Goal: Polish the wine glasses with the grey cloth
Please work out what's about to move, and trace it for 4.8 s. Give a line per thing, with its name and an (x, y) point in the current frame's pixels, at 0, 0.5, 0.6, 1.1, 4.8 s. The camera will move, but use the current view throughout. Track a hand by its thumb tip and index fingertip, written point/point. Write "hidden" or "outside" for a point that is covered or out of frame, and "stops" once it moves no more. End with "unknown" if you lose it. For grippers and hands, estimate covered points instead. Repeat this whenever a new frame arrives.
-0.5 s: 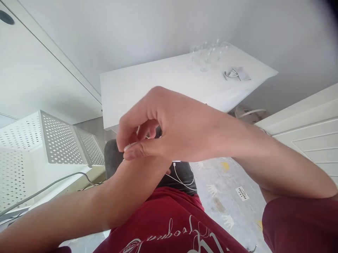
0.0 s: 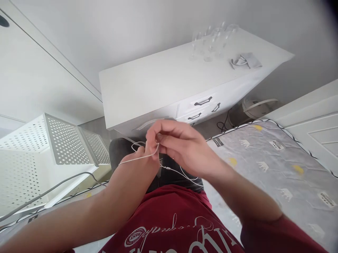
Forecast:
white wired earphones: (161, 162) (157, 171) (157, 174) (159, 175) (187, 196)
left hand: (143, 162)/(148, 162) (160, 172)/(165, 155) (161, 173)/(166, 156) (168, 173)/(174, 154) unknown
right hand: (156, 139)/(152, 145) (152, 149)/(154, 152) (150, 151)/(156, 154) (153, 142)/(156, 150) unknown

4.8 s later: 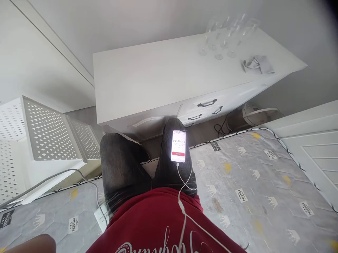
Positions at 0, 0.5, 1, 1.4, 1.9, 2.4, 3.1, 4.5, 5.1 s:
smartphone: (178, 146) (178, 146) (178, 145) (176, 146) (176, 147) (172, 145) (134, 134) (80, 136) (80, 139)

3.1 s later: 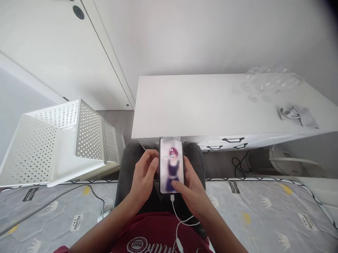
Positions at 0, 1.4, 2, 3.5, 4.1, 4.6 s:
smartphone: (172, 165) (147, 160) (147, 162) (146, 165) (147, 165) (156, 162)
left hand: (158, 157)/(161, 159) (120, 150)/(126, 141) (118, 153)/(119, 141) (116, 156)/(115, 143) (122, 157)/(118, 139) (141, 151)/(151, 148)
right hand: (170, 180)/(173, 156) (137, 165)/(140, 148) (134, 174)/(138, 152) (135, 171)/(138, 154) (137, 168)/(139, 154) (155, 172)/(161, 148)

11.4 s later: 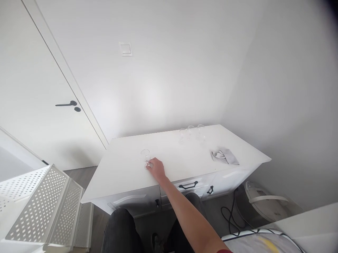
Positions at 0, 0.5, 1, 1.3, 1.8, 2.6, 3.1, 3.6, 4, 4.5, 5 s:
clear wine glass: (146, 157) (146, 157) (144, 155) (143, 147) (137, 146) stops
clear wine glass: (201, 137) (201, 137) (202, 136) (173, 146) (150, 146) stops
clear wine glass: (191, 131) (191, 131) (191, 131) (191, 131) (191, 131) (172, 134) (151, 135) stops
clear wine glass: (201, 129) (201, 129) (201, 129) (201, 129) (201, 129) (201, 129) (201, 129) (201, 129) (199, 132) (162, 151) (155, 167)
right hand: (147, 166)/(147, 164) (191, 153)/(193, 150) (200, 144)/(201, 144) (172, 154)/(172, 156) (169, 150)/(171, 148) (170, 144)/(169, 142) (151, 148)/(150, 149) (197, 137)/(200, 136) (197, 138)/(197, 138) (159, 158)/(161, 163) (153, 179)/(154, 180)

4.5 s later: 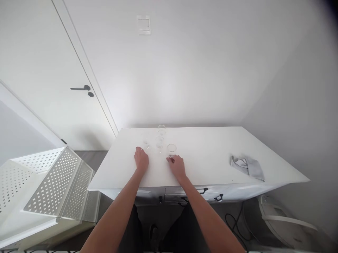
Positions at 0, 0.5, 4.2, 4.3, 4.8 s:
clear wine glass: (172, 152) (165, 171) (117, 183) (130, 181) (164, 162)
grey cloth: (247, 167) (247, 167) (127, 192) (139, 194) (169, 174)
left hand: (141, 153)/(143, 151) (162, 174)/(159, 165) (129, 180)/(122, 181) (141, 180)/(133, 179) (172, 164)/(167, 162)
right hand: (167, 158)/(169, 163) (160, 182)/(161, 182) unknown

